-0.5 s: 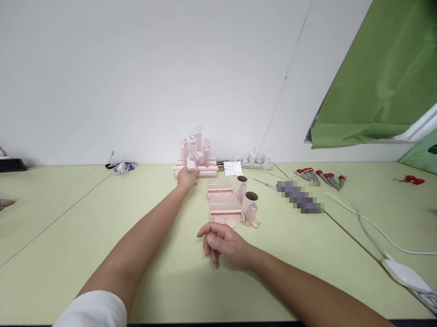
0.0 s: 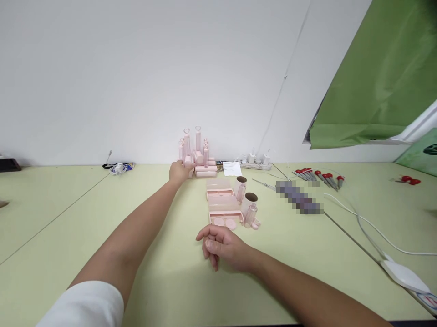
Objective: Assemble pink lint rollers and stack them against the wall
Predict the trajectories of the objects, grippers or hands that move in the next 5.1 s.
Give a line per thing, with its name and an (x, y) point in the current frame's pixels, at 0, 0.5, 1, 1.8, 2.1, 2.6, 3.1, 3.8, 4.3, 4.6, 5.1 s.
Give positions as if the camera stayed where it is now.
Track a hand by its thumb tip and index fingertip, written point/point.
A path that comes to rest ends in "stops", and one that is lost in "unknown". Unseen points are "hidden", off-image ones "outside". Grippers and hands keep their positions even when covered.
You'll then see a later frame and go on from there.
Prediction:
assembled pink lint roller: (182, 156) (182, 156) (181, 159) (181, 160) (179, 165) (180, 165) (180, 162) (180, 163) (180, 162) (181, 166) (181, 166)
left hand: (194, 165)/(186, 164) (190, 166)/(184, 164) (190, 168)/(176, 159) (191, 167)/(177, 164) (190, 173)/(177, 164) (190, 166)/(176, 160) (188, 160)/(176, 157) (184, 161)/(181, 163) (183, 158)/(175, 159) (198, 170)/(198, 170) (206, 170)/(206, 170)
right hand: (204, 243)/(198, 242) (202, 246)/(197, 243) (203, 246)/(197, 245) (201, 247)/(197, 247) (200, 248)/(197, 248) (201, 249)/(196, 247) (200, 250)/(196, 248) (199, 252)/(196, 249) (199, 254)/(196, 250) (198, 256)/(195, 250) (198, 262)/(194, 251)

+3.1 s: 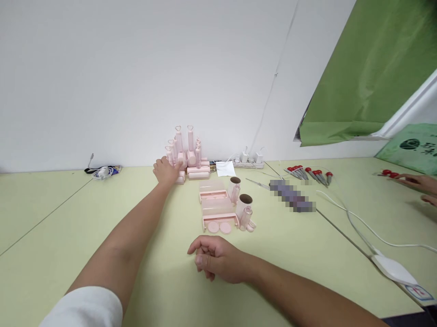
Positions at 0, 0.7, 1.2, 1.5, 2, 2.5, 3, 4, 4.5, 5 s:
white adhesive paper roll: (242, 205) (242, 205) (242, 205) (242, 205) (242, 205) (242, 205) (242, 205) (244, 205) (245, 204) (275, 180)
left hand: (180, 162)/(167, 159) (175, 162)/(172, 165) (174, 160)/(166, 160) (190, 171)/(190, 171) (199, 171)/(198, 172) (191, 169)/(190, 165) (213, 177)/(214, 180) (188, 214)/(187, 220) (189, 215)/(188, 220) (194, 216)/(195, 216)
right hand: (193, 261)/(190, 257) (193, 263)/(190, 259) (192, 266)/(189, 260) (192, 268)/(189, 260) (191, 274)/(187, 262) (191, 276)/(187, 262) (194, 264)/(190, 256) (246, 193)/(247, 199) (245, 191)/(257, 204) (291, 169)/(288, 181)

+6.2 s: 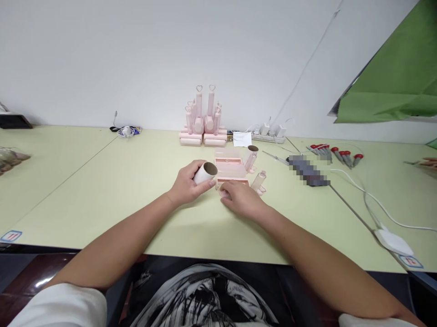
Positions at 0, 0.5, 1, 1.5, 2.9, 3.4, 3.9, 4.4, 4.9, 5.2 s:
white adhesive paper roll: (205, 174) (206, 175) (208, 177) (214, 187) (213, 182) (212, 182) (211, 180) (206, 189) (210, 192) (207, 180)
round pink end cap: (224, 194) (224, 199) (225, 191) (226, 182) (221, 179) (220, 179) (218, 176) (207, 173) hidden hidden
round pink end cap: (236, 188) (236, 188) (236, 188) (236, 188) (236, 188) (236, 188) (236, 188) (229, 192) (227, 196) (224, 194)
left hand: (214, 181)/(210, 169) (214, 182)/(211, 170) (216, 186)/(213, 172) (223, 196)/(223, 182) (222, 191)/(221, 178) (223, 192)/(221, 178) (220, 189)/(218, 172) (214, 179)/(205, 171) (207, 170)/(201, 173) (195, 161)/(197, 167)
right hand: (225, 197)/(223, 195) (224, 200)/(223, 197) (225, 195)/(224, 193) (225, 185)/(232, 184) (222, 187)/(225, 182) (223, 187)/(225, 181) (236, 178)/(233, 171) (229, 196)/(226, 193) (227, 202)/(225, 197) (224, 198)/(218, 197)

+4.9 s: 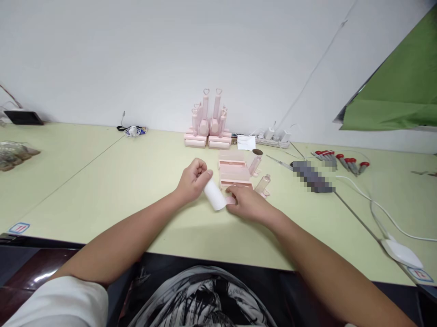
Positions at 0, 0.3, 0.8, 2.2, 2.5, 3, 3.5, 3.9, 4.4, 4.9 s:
white adhesive paper roll: (214, 193) (211, 182) (211, 177) (210, 173) (210, 173) (208, 172) (208, 173) (208, 174) (213, 179) (214, 175)
round pink end cap: (230, 199) (227, 196) (231, 182) (222, 192) (218, 193) (211, 197) (220, 204) (222, 188) (228, 184) (229, 179)
left hand: (211, 172)/(205, 174) (199, 162)/(202, 168) (196, 158)/(202, 167) (196, 158)/(199, 166) (195, 158)/(198, 166) (192, 157)/(196, 165) (192, 157)/(197, 165) (193, 157)/(198, 166) (198, 160)/(202, 169) (199, 158)/(202, 168)
right hand: (229, 204)/(228, 199) (227, 200)/(221, 199) (229, 184)/(228, 179) (228, 191)/(228, 192) (216, 202)/(222, 191) (212, 209)/(210, 200) (219, 208)/(215, 203) (222, 193)/(224, 187) (226, 186)/(231, 176) (227, 185)/(232, 176)

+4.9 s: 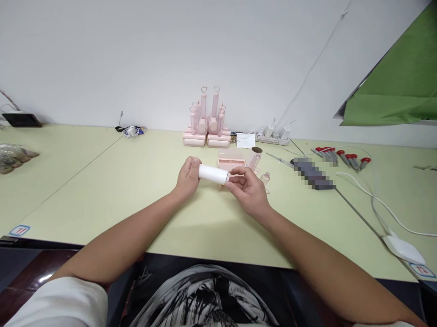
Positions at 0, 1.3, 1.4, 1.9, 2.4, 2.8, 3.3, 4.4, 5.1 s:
white adhesive paper roll: (213, 174) (222, 179) (221, 178) (219, 175) (212, 171) (215, 176) (213, 173) (212, 177) (215, 181)
round pink end cap: (228, 178) (236, 172) (235, 170) (229, 165) hidden hidden hidden hidden hidden
pink roller frame with clear cover: (229, 185) (229, 185) (229, 185) (229, 185) (229, 185) (230, 187) (226, 200) (222, 205) (220, 197)
left hand: (198, 158)/(201, 168) (224, 189)/(224, 178) (224, 187)/(224, 177) (221, 184)/(220, 169) (218, 181)/(211, 155) (220, 186)/(218, 160) (217, 179)/(212, 156) (218, 183)/(212, 162) (218, 187)/(219, 167)
right hand: (226, 184)/(232, 174) (239, 173)/(239, 168) (241, 173)/(244, 162) (228, 186)/(228, 161) (235, 181)/(229, 164) (229, 190)/(222, 179) (222, 200)/(216, 202) (229, 192)/(222, 187) (228, 179)/(224, 185)

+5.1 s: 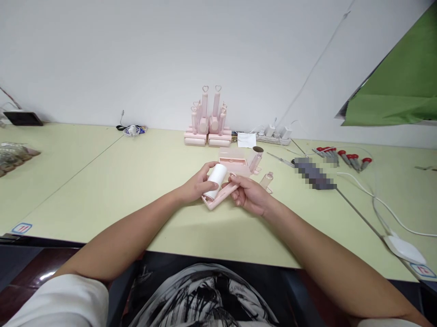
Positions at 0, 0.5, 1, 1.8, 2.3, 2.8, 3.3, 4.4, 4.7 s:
white adhesive paper roll: (216, 180) (216, 181) (216, 184) (214, 185) (213, 185) (215, 188) (215, 188) (217, 188) (219, 192)
pink roller frame with clear cover: (221, 195) (222, 195) (220, 197) (224, 188) (223, 187) (224, 190) (224, 189) (229, 190) (229, 191)
left hand: (219, 186)/(220, 166) (220, 187)/(222, 166) (213, 195)/(225, 168) (227, 190)/(227, 185) (227, 195)/(222, 188) (223, 200)/(224, 191) (225, 199)/(228, 193) (230, 201)/(225, 186) (228, 199)/(229, 188)
right hand: (229, 178)/(225, 184) (230, 176)/(229, 182) (228, 177)/(222, 185) (222, 191)/(226, 199) (221, 190)/(230, 197) (221, 191)/(234, 196) (220, 190)/(237, 196) (220, 191)/(230, 193) (219, 193)/(225, 193)

